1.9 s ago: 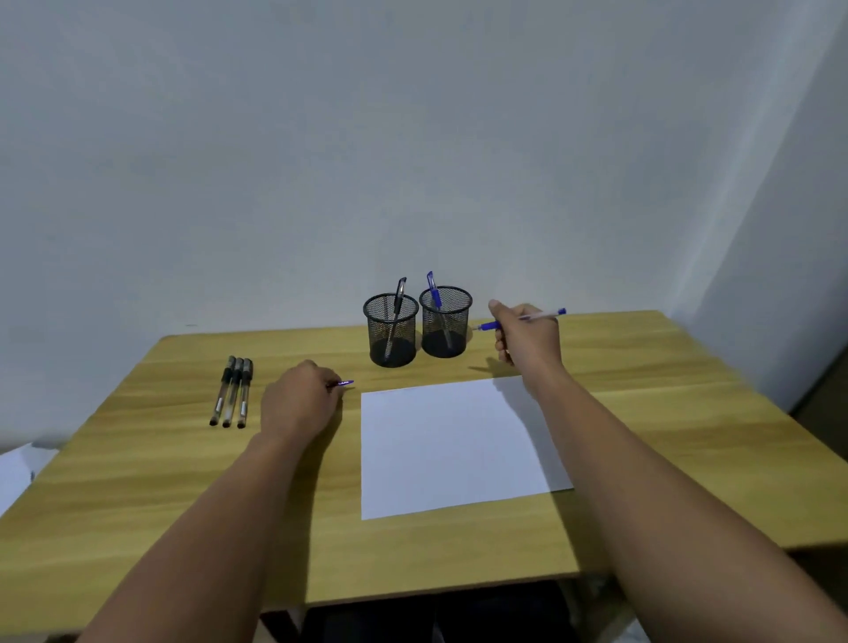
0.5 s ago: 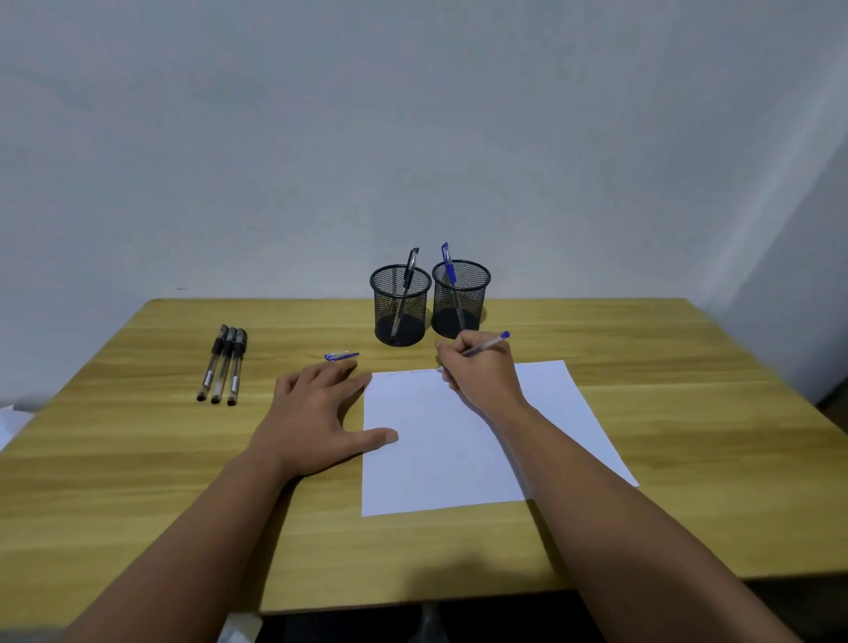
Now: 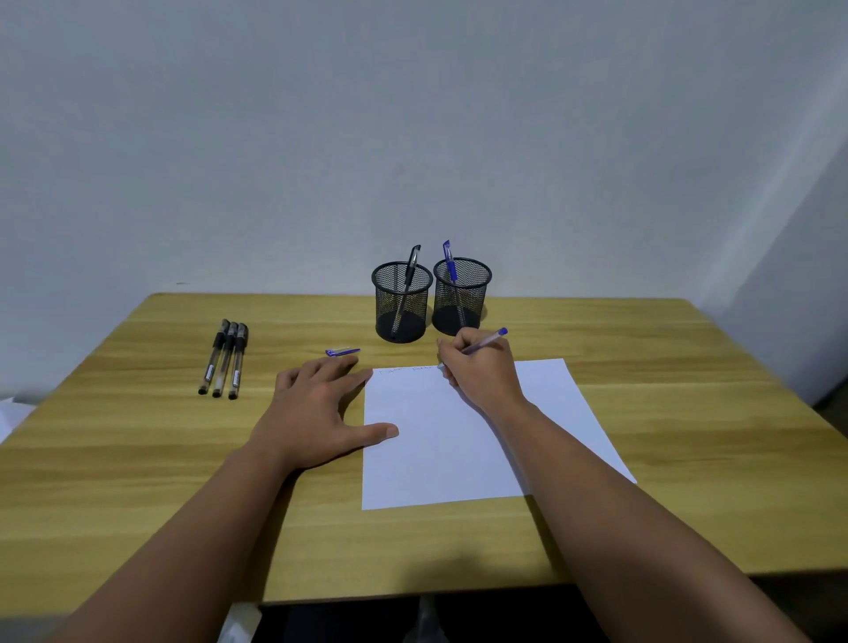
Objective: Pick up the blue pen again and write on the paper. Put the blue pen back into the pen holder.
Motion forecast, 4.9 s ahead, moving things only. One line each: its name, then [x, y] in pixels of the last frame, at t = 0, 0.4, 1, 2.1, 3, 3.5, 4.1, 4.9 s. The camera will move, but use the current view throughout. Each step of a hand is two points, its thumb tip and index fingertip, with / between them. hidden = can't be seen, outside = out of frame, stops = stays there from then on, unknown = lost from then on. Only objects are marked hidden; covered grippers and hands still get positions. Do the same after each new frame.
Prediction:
blue pen: [473, 347] [477, 346] [481, 343] [507, 333] [494, 318] [453, 354] [452, 359] [489, 350]
blue pen cap: [343, 353] [343, 353] [343, 353] [343, 353] [350, 357] [352, 361] [387, 357] [440, 342]
left hand: [394, 428]/[374, 368] [392, 429]/[373, 368] [393, 428]/[374, 367] [391, 429]/[372, 368] [339, 358]/[339, 358] [351, 363]/[350, 363] [375, 351]/[386, 354] [417, 338]/[428, 339]
right hand: [440, 343]/[456, 368] [452, 349]/[467, 368] [454, 346]/[471, 363] [468, 325]/[481, 347] [493, 314]/[487, 310] [454, 358]/[449, 352] [454, 363]/[444, 356] [478, 360]/[480, 350]

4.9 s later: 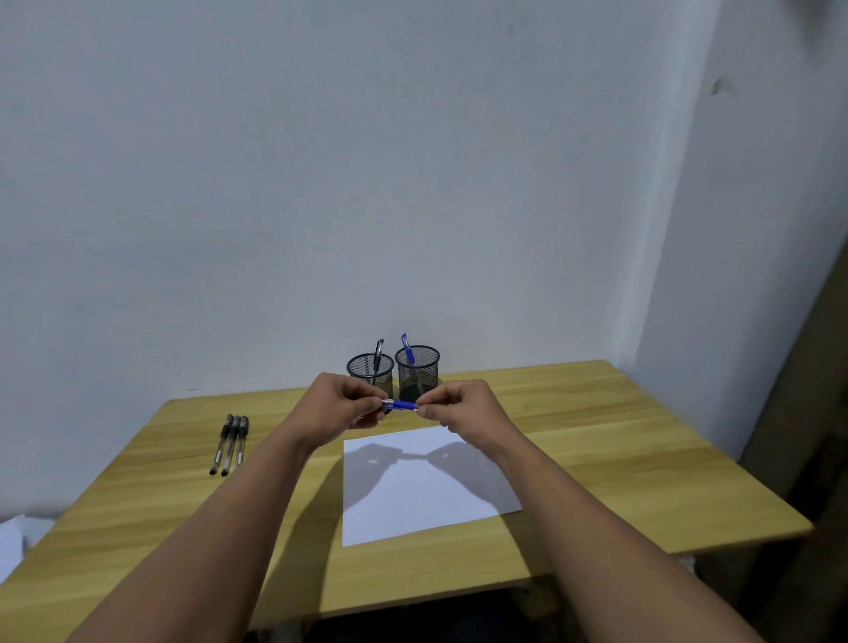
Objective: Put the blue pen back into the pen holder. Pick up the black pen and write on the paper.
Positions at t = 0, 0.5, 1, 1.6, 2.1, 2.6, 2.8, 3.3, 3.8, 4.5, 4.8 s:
blue pen: [427, 407] [457, 356] [434, 323] [413, 370] stops
blue pen cap: [391, 404] [449, 332] [439, 304] hidden hidden hidden hidden hidden hidden [397, 355] [397, 355]
black pen: [241, 444] [241, 444] [241, 444] [241, 444] [241, 444] [262, 436] [282, 416] [360, 376] [408, 342] [477, 371] [449, 397]
black pen cap: [244, 424] [244, 424] [244, 424] [244, 424] [244, 424] [248, 422] [267, 402] [328, 380] [377, 363] [311, 428] [315, 422]
left hand: [375, 404]/[383, 404] [425, 352]/[421, 333] [434, 367]/[404, 355] [385, 361]/[369, 358] [229, 434]/[231, 431] [226, 441]/[225, 432] [227, 431]/[224, 418] [323, 389]/[325, 378] [376, 361]/[373, 371] [308, 438]/[308, 424] [351, 453]/[350, 432]
right hand: [421, 416]/[421, 408] [457, 367]/[452, 362] [433, 326]/[434, 325] [418, 327]/[417, 322] [279, 416]/[277, 421] [260, 436]/[270, 427] [273, 413]/[291, 421] [362, 373]/[368, 376] [403, 335]/[391, 351] [458, 368]/[459, 377] [422, 389]/[429, 405]

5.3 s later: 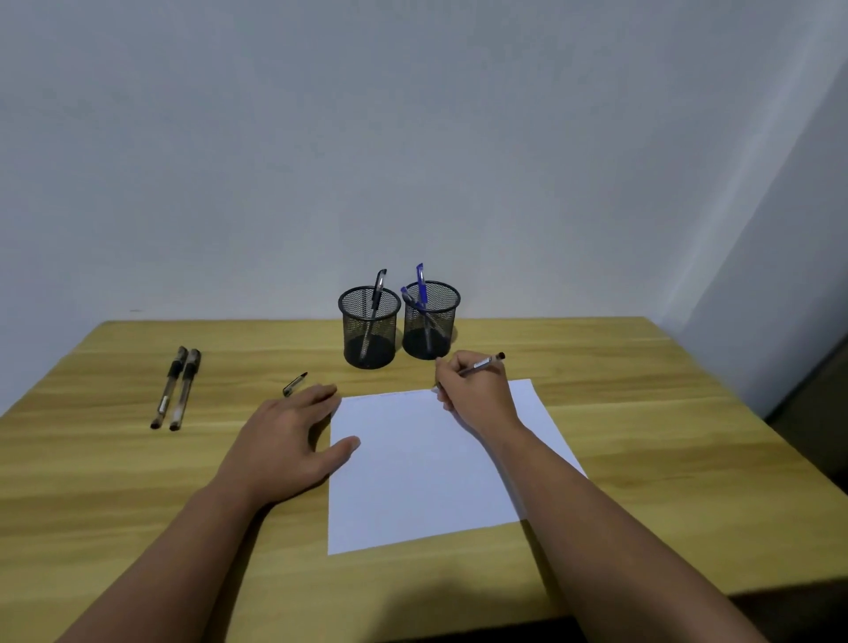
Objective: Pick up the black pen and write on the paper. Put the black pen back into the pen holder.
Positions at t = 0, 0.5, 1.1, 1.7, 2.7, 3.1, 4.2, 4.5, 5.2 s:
black pen: [469, 371] [467, 371] [468, 370] [472, 369] [503, 353] [496, 327] [411, 376] [414, 376] [416, 300]
black pen cap: [294, 383] [294, 383] [294, 383] [294, 383] [294, 383] [304, 382] [331, 377] [359, 374] [381, 286]
left hand: [354, 440]/[341, 397] [354, 440]/[341, 396] [354, 440]/[343, 396] [354, 439]/[343, 396] [353, 441]/[340, 396] [339, 407]/[326, 385] [322, 375]/[338, 374] [343, 373]/[356, 372] [333, 294]/[335, 283]
right hand: [439, 365]/[453, 392] [439, 370]/[454, 394] [445, 369]/[458, 394] [452, 369]/[463, 392] [468, 336]/[472, 363] [502, 292]/[468, 318] [407, 380]/[404, 375] [407, 380]/[404, 374] [425, 313]/[416, 311]

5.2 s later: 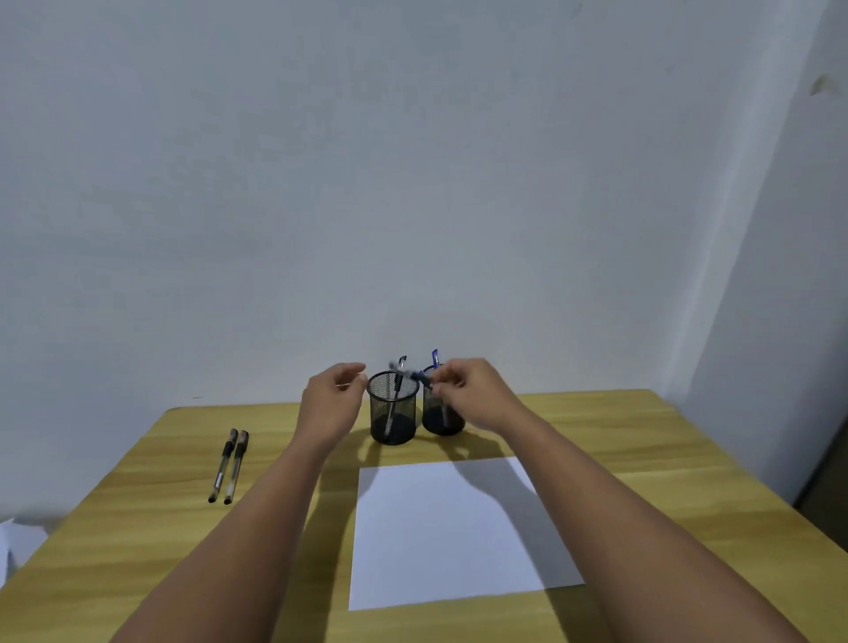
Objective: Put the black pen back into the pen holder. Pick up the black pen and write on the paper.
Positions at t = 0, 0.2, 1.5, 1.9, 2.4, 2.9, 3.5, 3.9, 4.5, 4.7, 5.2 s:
black pen: [431, 381] [419, 336] [398, 388] stops
black pen cap: [401, 370] [415, 307] [401, 361] stops
black pen: [236, 467] [236, 467] [236, 467] [250, 459] [317, 416] [462, 388] [535, 370] [527, 395] [507, 429] [502, 438] [494, 442]
black pen cap: [242, 440] [242, 440] [242, 440] [236, 441] [285, 429] [437, 414] [371, 439] [336, 452] [327, 450] stops
black pen cap: [232, 439] [232, 439] [232, 439] [223, 437] [215, 442] [206, 448] stops
left hand: [362, 378]/[364, 369] [388, 400]/[352, 366] [217, 454]/[216, 443] [215, 465]/[219, 456] [273, 436]/[272, 407] [439, 416]/[438, 435] [416, 449]/[415, 460] [333, 450]/[334, 451] [377, 496]/[367, 463] [383, 502]/[369, 465] [382, 508]/[365, 462]
right hand: [439, 391]/[430, 390] [417, 351]/[423, 340] [252, 449]/[256, 454] [252, 458]/[261, 449] [323, 416]/[329, 419] [460, 368]/[453, 390] [536, 364]/[529, 373] [510, 378]/[516, 397] [472, 413]/[481, 442] [472, 430]/[483, 452] [463, 438]/[477, 461]

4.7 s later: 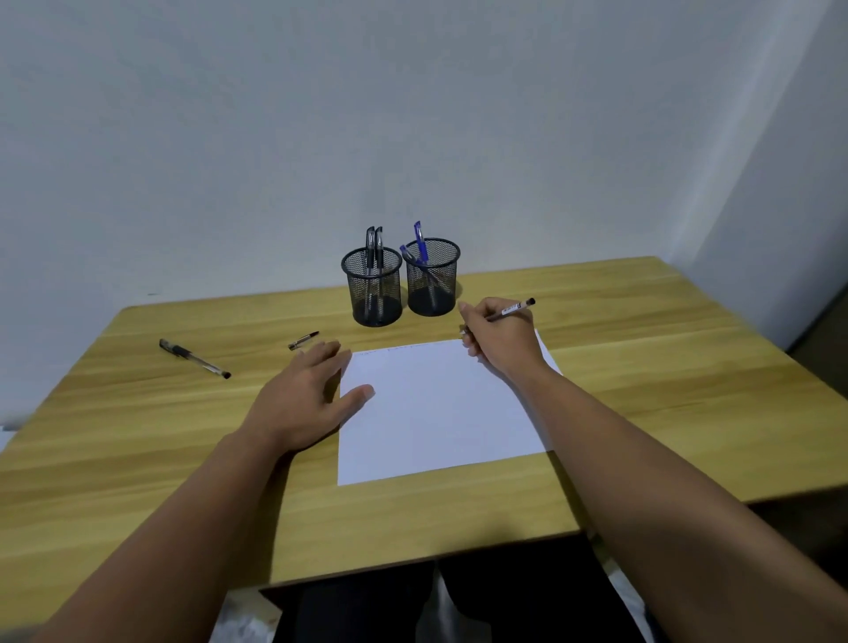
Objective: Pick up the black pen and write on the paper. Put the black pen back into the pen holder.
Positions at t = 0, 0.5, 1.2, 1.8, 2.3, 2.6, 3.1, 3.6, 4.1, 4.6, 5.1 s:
black pen: [497, 316] [487, 321] [492, 316] [494, 316] [494, 316] [496, 315] [513, 307] [545, 271] [481, 272] [416, 310] [426, 310]
black pen cap: [303, 341] [303, 341] [303, 341] [303, 341] [303, 341] [303, 341] [303, 341] [308, 342] [312, 343] [338, 320] [368, 312]
left hand: [368, 387]/[351, 352] [368, 393]/[347, 350] [368, 393]/[348, 351] [367, 393]/[347, 350] [368, 393]/[348, 349] [369, 393]/[347, 348] [369, 392]/[347, 350] [356, 362]/[341, 338] [302, 344]/[308, 342] [328, 321]/[344, 320] [350, 315]/[362, 319]
right hand: [463, 308]/[476, 331] [454, 318]/[470, 341] [467, 321]/[483, 342] [470, 319]/[491, 338] [472, 317]/[490, 338] [476, 318]/[496, 335] [494, 315]/[501, 327] [535, 236]/[517, 265] [475, 257]/[463, 263] [418, 320]/[415, 311] [423, 316]/[421, 310]

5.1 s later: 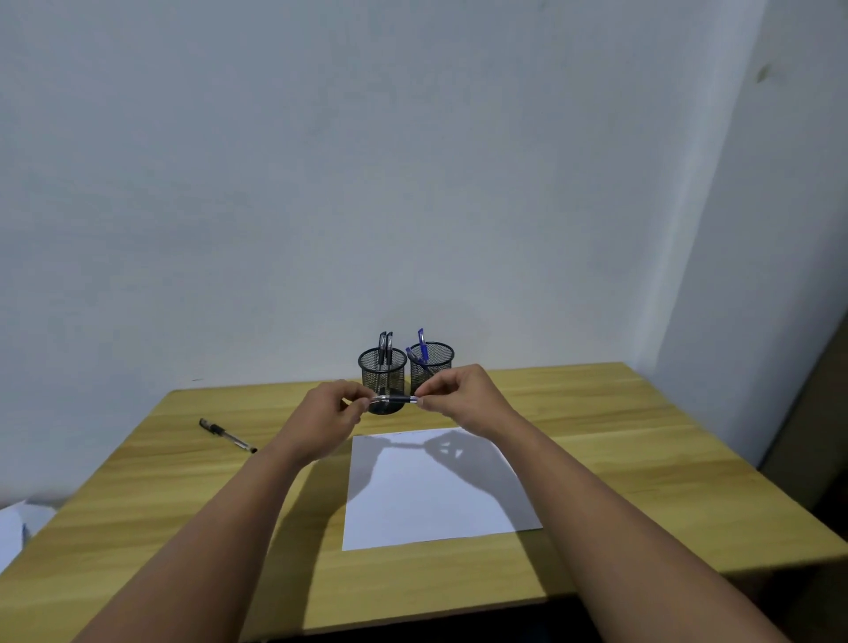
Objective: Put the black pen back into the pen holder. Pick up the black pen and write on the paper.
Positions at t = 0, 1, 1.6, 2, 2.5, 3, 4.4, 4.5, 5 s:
black pen: [424, 399] [415, 309] [387, 361] stops
black pen cap: [379, 399] [409, 278] [398, 320] [392, 344] stops
black pen: [228, 436] [228, 436] [228, 436] [228, 436] [235, 433] [306, 351] [522, 276] [510, 285] [484, 368]
black pen cap: [209, 426] [209, 426] [209, 426] [211, 427] [212, 429] [279, 373] [291, 397] [282, 423] [289, 440]
left hand: [365, 401]/[374, 405] [390, 366]/[349, 334] [380, 379]/[356, 364] [239, 414]/[243, 401] [214, 436]/[220, 425] [284, 375]/[293, 363] [290, 404]/[286, 423] [276, 430]/[277, 439] [286, 438]/[278, 428]
right hand: [422, 404]/[420, 399] [414, 317]/[416, 307] [385, 328]/[384, 313] [303, 382]/[298, 383] [244, 439]/[248, 440] [302, 347]/[297, 358] [513, 280]/[497, 287] [500, 289]/[486, 299] [461, 361]/[459, 376]

